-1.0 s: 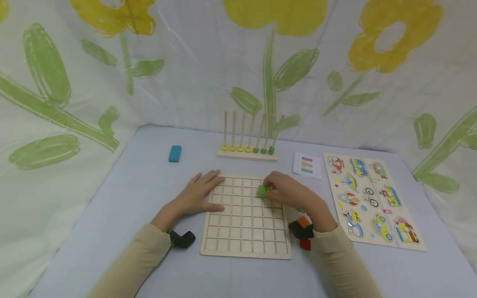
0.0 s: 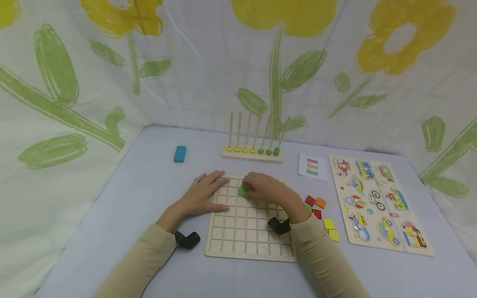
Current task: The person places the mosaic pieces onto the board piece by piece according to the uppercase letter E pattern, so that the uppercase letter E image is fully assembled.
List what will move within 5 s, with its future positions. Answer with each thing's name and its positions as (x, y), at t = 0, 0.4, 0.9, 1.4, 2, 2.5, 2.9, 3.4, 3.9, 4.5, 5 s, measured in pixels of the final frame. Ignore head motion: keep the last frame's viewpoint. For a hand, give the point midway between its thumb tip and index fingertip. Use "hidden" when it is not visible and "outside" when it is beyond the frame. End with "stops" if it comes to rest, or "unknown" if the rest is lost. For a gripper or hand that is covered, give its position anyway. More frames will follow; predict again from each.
orange square tile: (321, 203) (321, 203) (321, 202) (321, 202) (320, 196) (264, 191) (255, 192) stops
right hand: (241, 193) (243, 190) (294, 193) (316, 203) (313, 199) (261, 196) (252, 195) (249, 195) (256, 188) (308, 201) (305, 202)

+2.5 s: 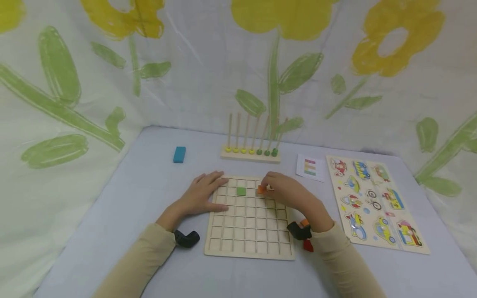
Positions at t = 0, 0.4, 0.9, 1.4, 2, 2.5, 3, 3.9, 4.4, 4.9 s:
orange square tile: (262, 190) (254, 192) stops
red square tile: (308, 199) (308, 199) (308, 199) (308, 200) (308, 200) (306, 199) (306, 196) (269, 189) (262, 193) (261, 193)
right hand: (259, 195) (251, 195) (248, 195) (254, 188) (306, 200) (303, 201) (302, 199) (266, 193) (261, 197) (264, 194)

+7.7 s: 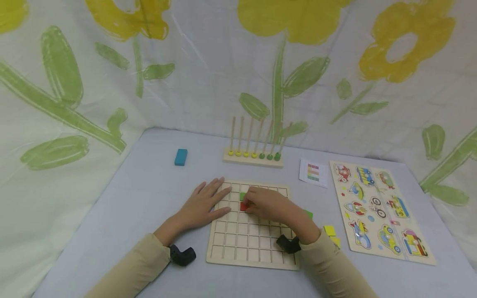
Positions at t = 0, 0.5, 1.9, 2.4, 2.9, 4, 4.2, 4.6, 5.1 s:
yellow square tile: (329, 230) (329, 230) (330, 230) (327, 226) (313, 215) (243, 217) stops
right hand: (242, 210) (241, 210) (321, 231) (323, 228) (310, 220) (243, 222) (242, 222) (242, 222) (257, 216)

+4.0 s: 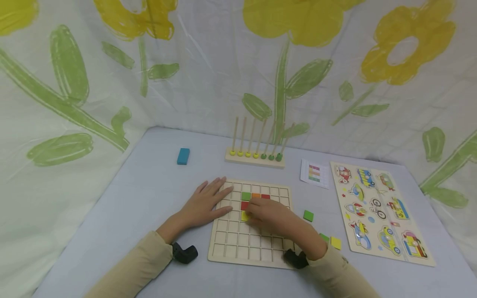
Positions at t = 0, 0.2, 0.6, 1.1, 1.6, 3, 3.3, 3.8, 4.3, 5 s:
green square tile: (309, 216) (309, 216) (309, 216) (308, 215) (308, 214) (265, 217) (259, 217) stops
right hand: (245, 221) (244, 221) (243, 221) (258, 216) (302, 216) (264, 221) (257, 223) (254, 222) (254, 221) (315, 237)

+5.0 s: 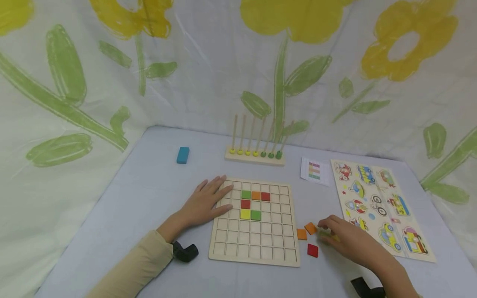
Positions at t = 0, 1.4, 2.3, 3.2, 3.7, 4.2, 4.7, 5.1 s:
green square tile: (324, 233) (319, 225) (285, 219) (266, 216) stops
right hand: (315, 235) (315, 231) (284, 223) (265, 221) (264, 221) (308, 218) (329, 240) (323, 235)

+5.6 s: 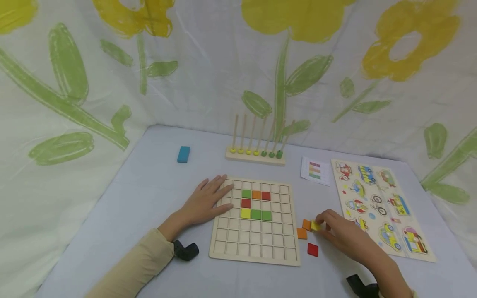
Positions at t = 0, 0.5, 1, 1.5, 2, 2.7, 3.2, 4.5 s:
yellow square tile: (315, 225) (268, 223) (247, 225) stops
orange square tile: (307, 224) (307, 224) (307, 224) (307, 224) (307, 224) (307, 223) (304, 216) (246, 236)
right hand: (312, 230) (265, 228) (245, 230) (242, 229) (256, 222) (305, 226) (300, 219) (244, 242)

